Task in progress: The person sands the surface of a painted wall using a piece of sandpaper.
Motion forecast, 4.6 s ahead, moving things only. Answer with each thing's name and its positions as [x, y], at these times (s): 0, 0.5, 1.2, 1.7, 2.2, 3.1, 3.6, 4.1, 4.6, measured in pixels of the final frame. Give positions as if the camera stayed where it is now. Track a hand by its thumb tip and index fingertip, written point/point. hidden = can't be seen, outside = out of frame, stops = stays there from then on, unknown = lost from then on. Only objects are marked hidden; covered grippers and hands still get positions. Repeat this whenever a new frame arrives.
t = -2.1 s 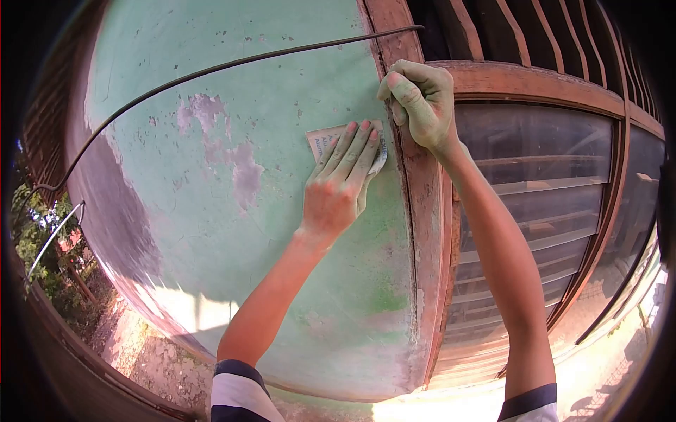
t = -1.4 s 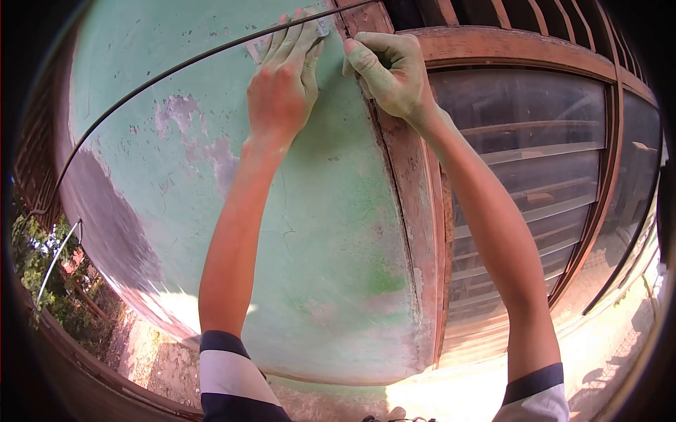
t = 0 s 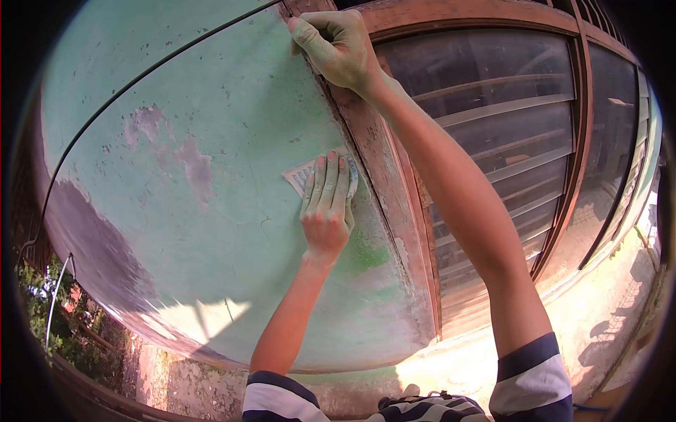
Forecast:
sandpaper sheet: [320, 178] [309, 187] [305, 182] [321, 179] [370, 226] [366, 255] [375, 261] [366, 263] [372, 258]
left hand: [344, 188]/[341, 159] [323, 209]/[331, 193] [294, 211]/[277, 187] [286, 228]/[275, 203] [292, 243]/[282, 220] [313, 319]/[301, 307] [305, 322]/[309, 323] [308, 317]/[311, 322] [335, 311]/[339, 314]
right hand: [287, 27]/[299, 49] [334, 165]/[325, 149] [317, 201]/[315, 164] [324, 206]/[326, 178] [359, 241]/[370, 220] [363, 268]/[366, 253] [370, 273]/[377, 258] [359, 275]/[371, 259] [368, 271]/[373, 255]

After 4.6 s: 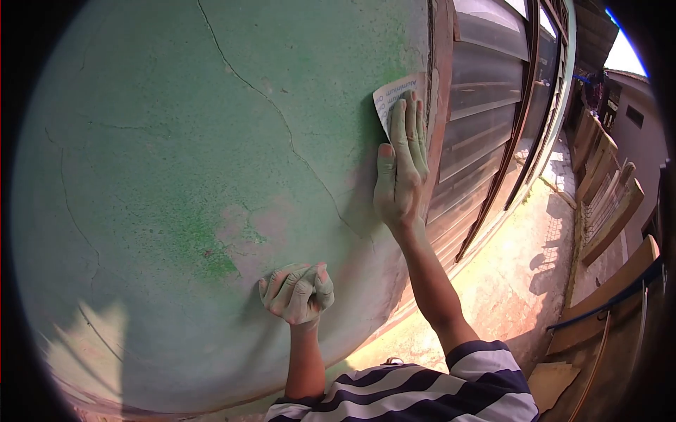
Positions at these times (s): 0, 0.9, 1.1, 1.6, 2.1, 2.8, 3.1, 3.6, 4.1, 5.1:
sandpaper sheet: [397, 105] [384, 45] [382, 146] [353, 158] [366, 143] outside [381, 107] [365, 173] [391, 228] [371, 267]
left hand: [313, 267]/[317, 275] [351, 248]/[319, 228] [343, 256]/[308, 242] [316, 283]/[289, 272] [315, 285]/[288, 274] [318, 286]/[290, 275] [319, 285]/[291, 273] [319, 285]/[293, 273] [317, 287]/[292, 274] [315, 289]/[289, 276]
right hand: [384, 142]/[398, 101] [390, 80]/[394, 35] [379, 175]/[381, 136] [359, 183]/[346, 149] [376, 171]/[362, 138] [390, 45]/[395, 4] [379, 144]/[382, 101] [360, 207]/[368, 168] [380, 245]/[393, 219] [363, 283]/[368, 261]

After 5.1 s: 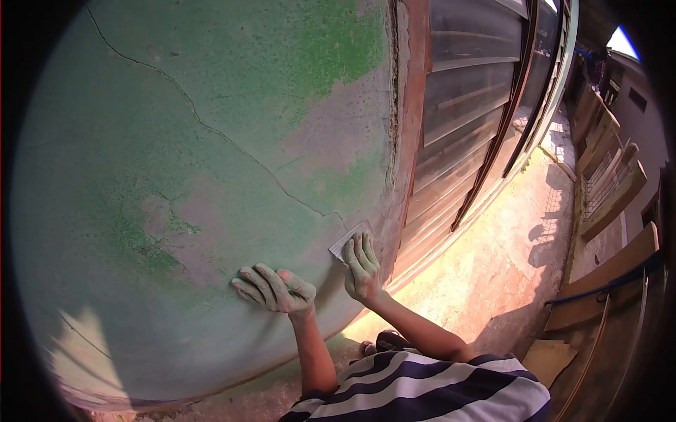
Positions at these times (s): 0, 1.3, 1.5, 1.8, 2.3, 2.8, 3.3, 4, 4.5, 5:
sandpaper sheet: [350, 244] [369, 119] [365, 206] [381, 63] [366, 3] outside outside [348, 65] [348, 87] [344, 92]
right hand: [341, 261]/[345, 237] [353, 166]/[368, 124] [359, 225]/[367, 195] [372, 114]/[381, 71] [365, 48]/[370, 3] [327, 14]/outside outside [306, 138]/[352, 50] [302, 168]/[343, 86] [341, 147]/[340, 88]

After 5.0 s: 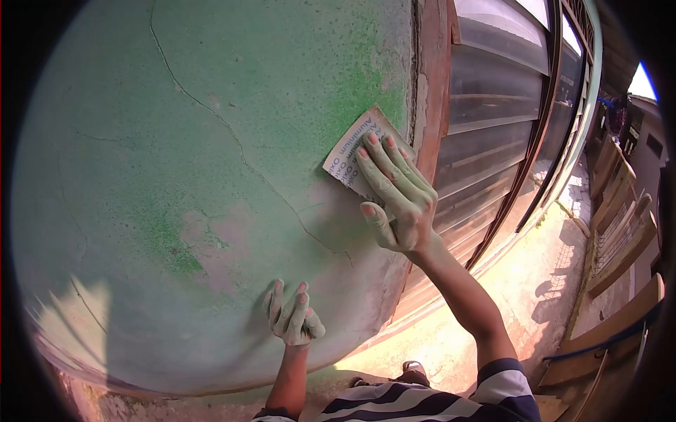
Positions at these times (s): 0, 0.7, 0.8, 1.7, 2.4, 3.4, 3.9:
sandpaper sheet: [364, 154] [349, 61] [351, 35] [366, 142] [349, 97] [344, 91] [344, 108]
left hand: [306, 309]/[302, 291] [417, 105]/[413, 53] [401, 62]/[390, 14] [397, 139]/[378, 106] [402, 111]/[379, 80] [404, 105]/[380, 61] [409, 129]/[389, 85]
right hand: [356, 200]/[362, 150] outside outside outside unknown

